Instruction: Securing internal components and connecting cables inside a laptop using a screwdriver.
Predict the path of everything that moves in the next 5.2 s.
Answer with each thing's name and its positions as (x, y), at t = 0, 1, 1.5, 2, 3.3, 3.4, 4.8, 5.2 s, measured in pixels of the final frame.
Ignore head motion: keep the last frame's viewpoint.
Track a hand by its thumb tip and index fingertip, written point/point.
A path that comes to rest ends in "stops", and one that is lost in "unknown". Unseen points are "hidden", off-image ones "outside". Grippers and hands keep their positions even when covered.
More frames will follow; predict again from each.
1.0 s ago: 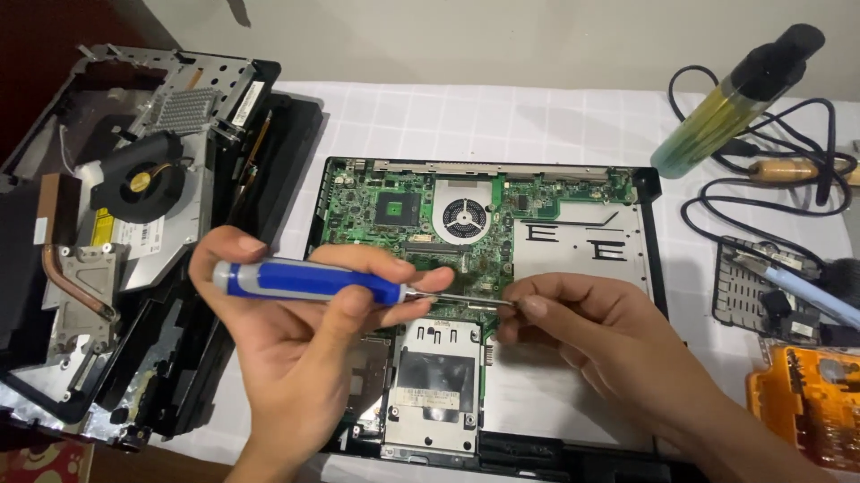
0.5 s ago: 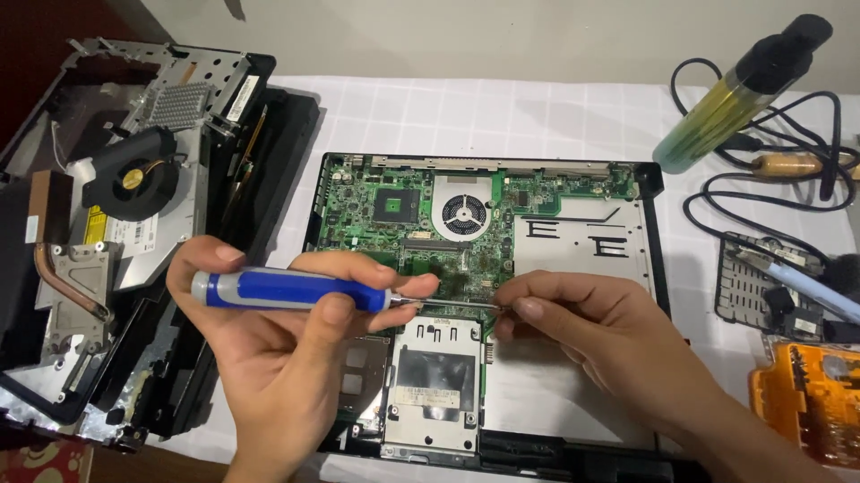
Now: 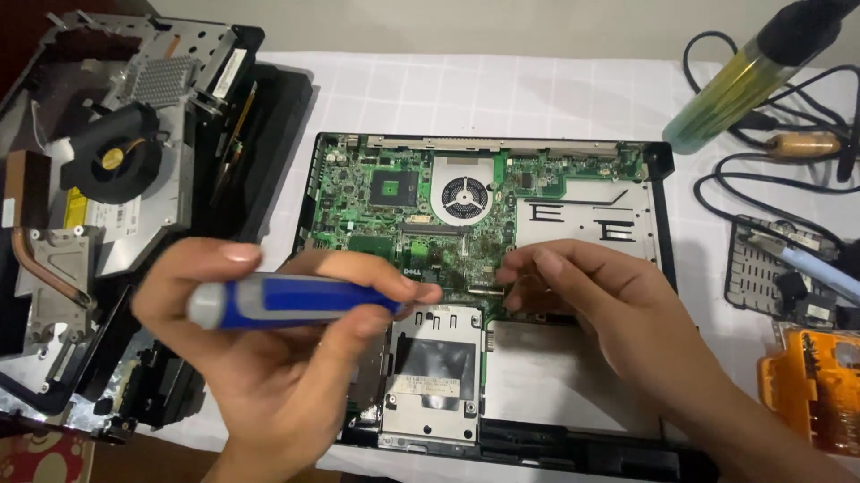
blue and grey screwdriver: (316, 301) (432, 313) (451, 318) (466, 274) (479, 282) (470, 284) (497, 273) (488, 250)
left hand: (374, 300)/(248, 268) (483, 333)/(456, 261) (504, 345)/(481, 262) (490, 310)/(508, 236) (483, 261)/(502, 234) (501, 294)/(513, 259) (513, 325)/(540, 278) (515, 276)/(537, 220)
right hand: (545, 259)/(504, 265) (541, 262)/(498, 276) (540, 264)/(497, 276) (514, 306)/(471, 276) (463, 322)/(426, 249) (449, 308)/(457, 274) (484, 318)/(454, 241) (480, 289)/(491, 244)

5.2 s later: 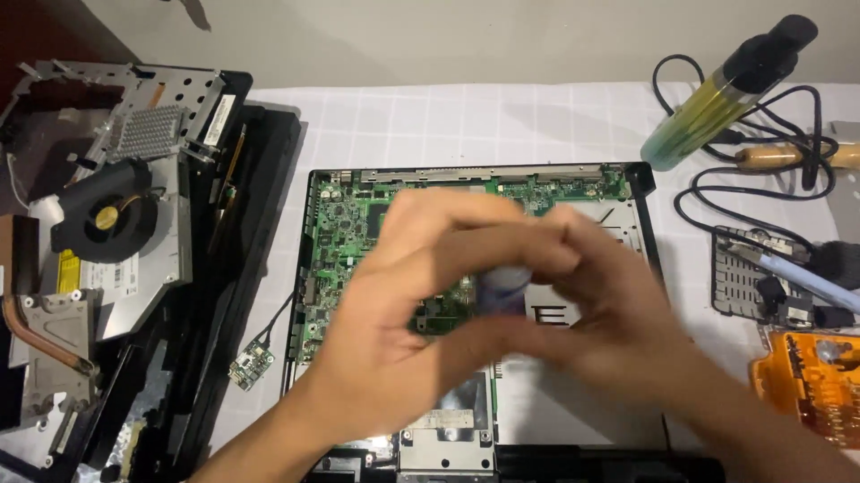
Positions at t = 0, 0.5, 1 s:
blue and grey screwdriver: (503, 291) (494, 322) hidden
left hand: (536, 321)/(554, 268) (530, 356)/(544, 317) (519, 318)/(560, 310)
right hand: (494, 325)/(501, 280) (472, 350)/(499, 328) (491, 352)/(463, 292)

